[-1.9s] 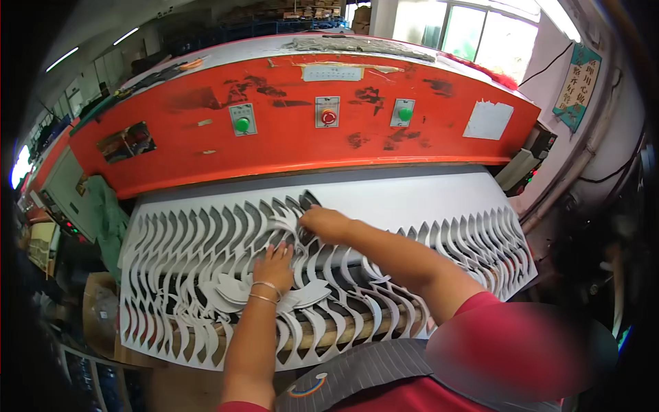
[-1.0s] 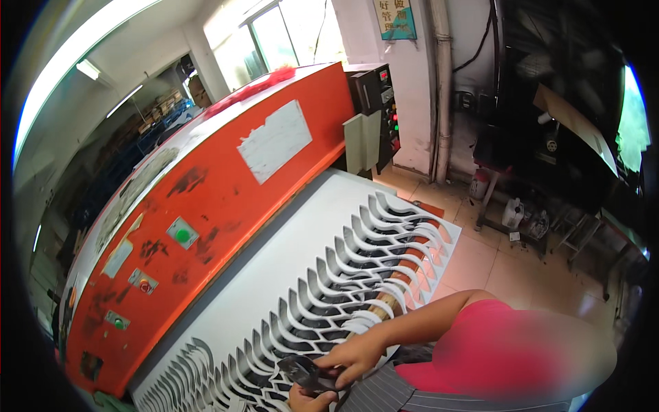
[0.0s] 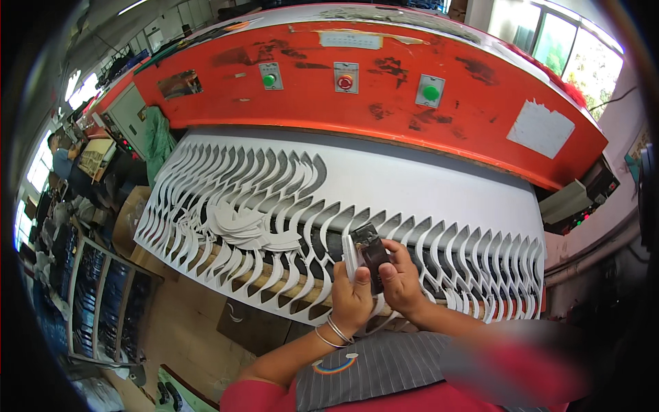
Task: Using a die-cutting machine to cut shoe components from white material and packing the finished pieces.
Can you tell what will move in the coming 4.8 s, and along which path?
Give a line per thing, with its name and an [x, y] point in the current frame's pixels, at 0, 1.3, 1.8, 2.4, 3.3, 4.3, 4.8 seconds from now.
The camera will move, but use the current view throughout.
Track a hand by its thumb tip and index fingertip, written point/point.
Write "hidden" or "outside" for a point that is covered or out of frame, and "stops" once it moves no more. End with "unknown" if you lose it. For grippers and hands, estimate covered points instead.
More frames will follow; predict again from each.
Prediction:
curved black metal cutting die: [371, 255] [326, 167] [326, 167] [311, 169] hidden [321, 173] [319, 226]
large white sheet with crescent cutouts: [335, 227] [335, 227] [335, 227] [335, 227] [311, 210] stops
sliding cutting table with wooden handle: [324, 250] [324, 250] [324, 250] [324, 250] [334, 227] [304, 243] [304, 243]
stack of white crescent pieces: [350, 257] [235, 214] stops
left hand: [365, 269]/[366, 263] [322, 203]/[315, 187] [320, 199]/[316, 185] [268, 124]/[267, 124] [319, 255]/[311, 255] [318, 217]/[308, 199] [333, 261]/[339, 236]
right hand: [380, 266]/[381, 239] [335, 194]/[333, 159] [332, 196]/[340, 157] [420, 111]/[443, 91] [344, 293]/[346, 257] [337, 188]/[327, 182] [340, 246]/[335, 213]

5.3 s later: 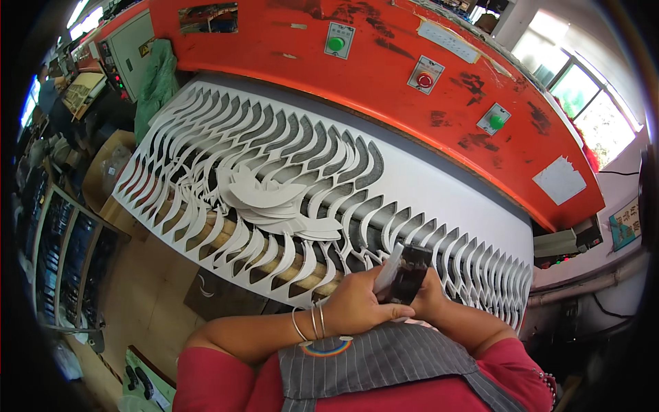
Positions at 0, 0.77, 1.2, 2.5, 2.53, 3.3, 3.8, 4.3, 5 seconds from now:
curved black metal cutting die: [409, 274] [474, 207] [393, 160] [411, 137] [411, 137] [411, 137] [411, 137] [400, 157] [426, 219]
large white sheet with crescent cutouts: [329, 201] [329, 201] [329, 201] [329, 201] [329, 201] [367, 198] [368, 192] [357, 197] [357, 197]
sliding cutting table with wooden handle: [319, 232] [319, 232] [319, 232] [319, 232] [319, 232] [362, 219] [359, 216] [344, 237] [344, 237]
stack of white crescent pieces: [388, 273] [293, 209] [353, 239] stops
left hand: [409, 312]/[404, 277] [314, 222]/[301, 212] [372, 203]/[363, 176] [368, 184]/[359, 161] [366, 179]/[355, 155] [380, 255]/[373, 242] [379, 253]/[370, 243] [370, 213]/[364, 189] [412, 263]/[415, 237]
right hand: [380, 302]/[382, 274] [472, 212]/[459, 210] [391, 187]/[382, 170] [413, 173]/[427, 141] [423, 165]/[441, 136] [408, 285]/[404, 240] [389, 281]/[392, 253] [396, 196]/[388, 181] [419, 261]/[421, 221]

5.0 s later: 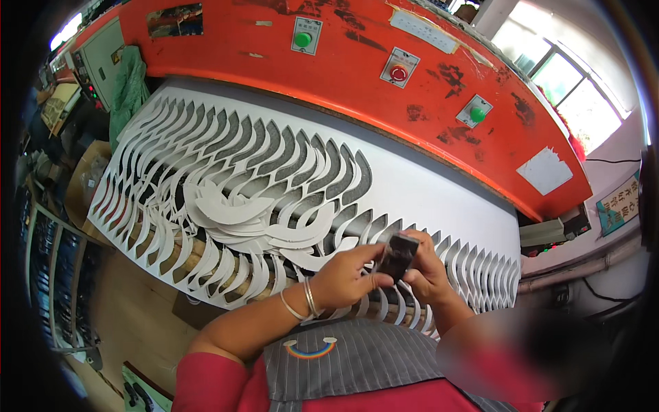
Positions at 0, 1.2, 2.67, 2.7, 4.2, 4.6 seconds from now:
curved black metal cutting die: [397, 257] [383, 254] [376, 169] [376, 169] hidden [378, 194]
large white sheet with crescent cutouts: [319, 206] [319, 206] [319, 206] [319, 206] [332, 246] [327, 223]
sliding cutting table with wooden handle: [309, 247] [309, 247] [309, 247] [309, 247] [327, 253] [318, 250]
stack of white crescent pieces: hidden [310, 271] [277, 222] stops
left hand: [390, 286]/[392, 256] [322, 258]/[331, 268] [362, 204]/[357, 188] [362, 204]/[357, 187] [339, 316]/[331, 302] [345, 308]/[326, 295]
right hand: [397, 282]/[398, 239] [373, 272]/[361, 251] [375, 201]/[382, 158] [376, 201]/[382, 158] [359, 335]/[355, 310] [355, 344]/[356, 315]

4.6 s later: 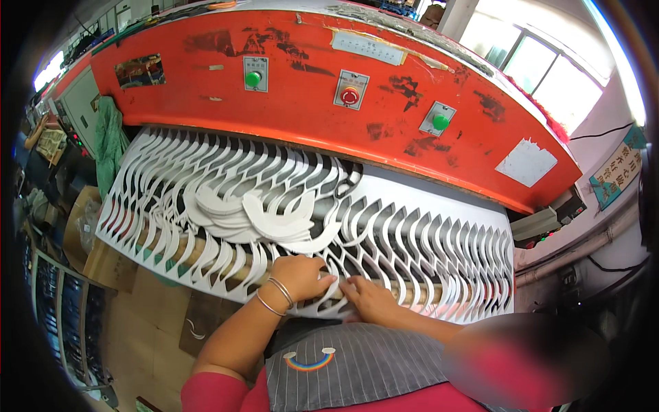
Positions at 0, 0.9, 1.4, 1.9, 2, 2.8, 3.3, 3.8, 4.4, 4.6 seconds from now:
curved black metal cutting die: [348, 180] [383, 206] [405, 251] [484, 277] [475, 269] [466, 220] [417, 245] [423, 231] [363, 175] [365, 177]
large white sheet with crescent cutouts: [314, 216] [332, 232] stops
sliding cutting table with wooden handle: [311, 247] [332, 265] stops
stack of white crescent pieces: hidden hidden hidden [447, 285] [436, 278] [223, 197] [304, 190] stops
left hand: [335, 275]/[318, 268] [373, 237]/[369, 211] [422, 272]/[419, 255] [483, 299]/[476, 275] [479, 291]/[468, 271] [278, 206]/[263, 201] [538, 344]/[525, 322] [550, 389]/[555, 353] [359, 212]/[352, 194] [359, 210]/[353, 193]
right hand: [351, 313]/[347, 287] [383, 222]/[387, 197] [418, 266]/[409, 243] [475, 286]/[465, 267] [489, 286]/[460, 268] [470, 221]/[460, 222] [422, 257]/[427, 249] [431, 242]/[429, 233] [374, 188]/[366, 183] [374, 197]/[372, 175]

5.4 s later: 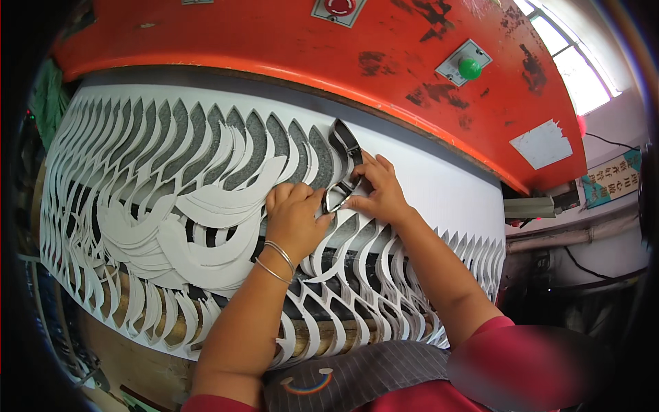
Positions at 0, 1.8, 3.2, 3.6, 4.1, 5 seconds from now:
curved black metal cutting die: [344, 165] [355, 217] [407, 373] [408, 365] [446, 281] [404, 180]
large white sheet with crescent cutouts: [293, 216] [299, 243] [302, 227] stops
sliding cutting table with wooden handle: [288, 273] [303, 278] stops
stack of white crescent pieces: hidden hidden hidden [362, 345] [324, 315] [198, 118]
left hand: [329, 217]/[322, 193] [314, 365]/[305, 339] [407, 391]/[407, 360] [419, 385]/[402, 354] [246, 323]/[292, 320] [215, 166]/[203, 128]
right hand: [344, 208]/[357, 177] [377, 348]/[372, 337] [401, 372]/[388, 347] [377, 377]/[368, 347] [470, 291]/[434, 271] [395, 217]/[406, 195]

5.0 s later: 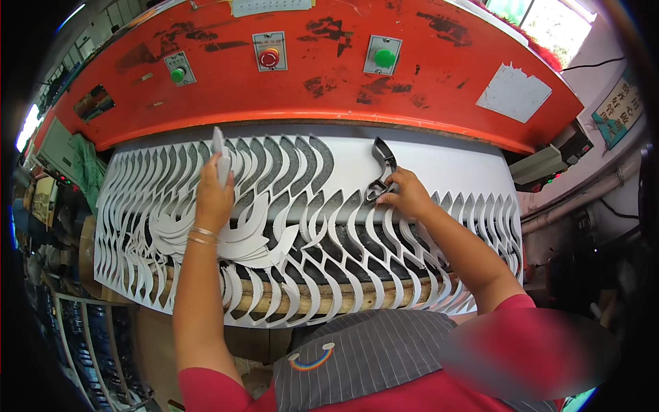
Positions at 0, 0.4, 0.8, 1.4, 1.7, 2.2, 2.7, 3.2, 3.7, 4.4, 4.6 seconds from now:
curved black metal cutting die: [382, 170] [345, 159] [339, 159] [342, 161] [338, 173] [338, 173] [338, 173] [338, 173] [338, 163] [362, 221] [328, 250]
large white sheet with crescent cutouts: [309, 221] [309, 221] [309, 221] [309, 221] [309, 221] [309, 221] [301, 250] [321, 244] [314, 227] [326, 212] [326, 212]
sliding cutting table with wooden handle: [309, 260] [309, 260] [309, 260] [312, 251] [306, 258] [306, 258] [301, 267] [320, 262] [313, 255] [321, 244] [321, 244]
stack of white crescent pieces: [220, 154] [246, 232] [233, 240] stops
left hand: [233, 180]/[222, 158] [282, 234]/[272, 198] [336, 198]/[326, 182] [336, 196]/[328, 179] [311, 183]/[292, 158] [158, 157]/[139, 136] [324, 309]/[313, 296] [325, 304]/[316, 294] [324, 298]/[317, 290] [332, 292]/[316, 260] [345, 280]/[341, 254]
right hand: [380, 202]/[388, 183] [349, 190]/[356, 173] [345, 189]/[351, 170] [344, 188]/[351, 167] [356, 153]/[370, 131] [397, 115]/[415, 112] [380, 337]/[364, 295] [373, 323]/[363, 290] [346, 192]/[333, 180] [367, 246]/[370, 208] [360, 276]/[350, 227]

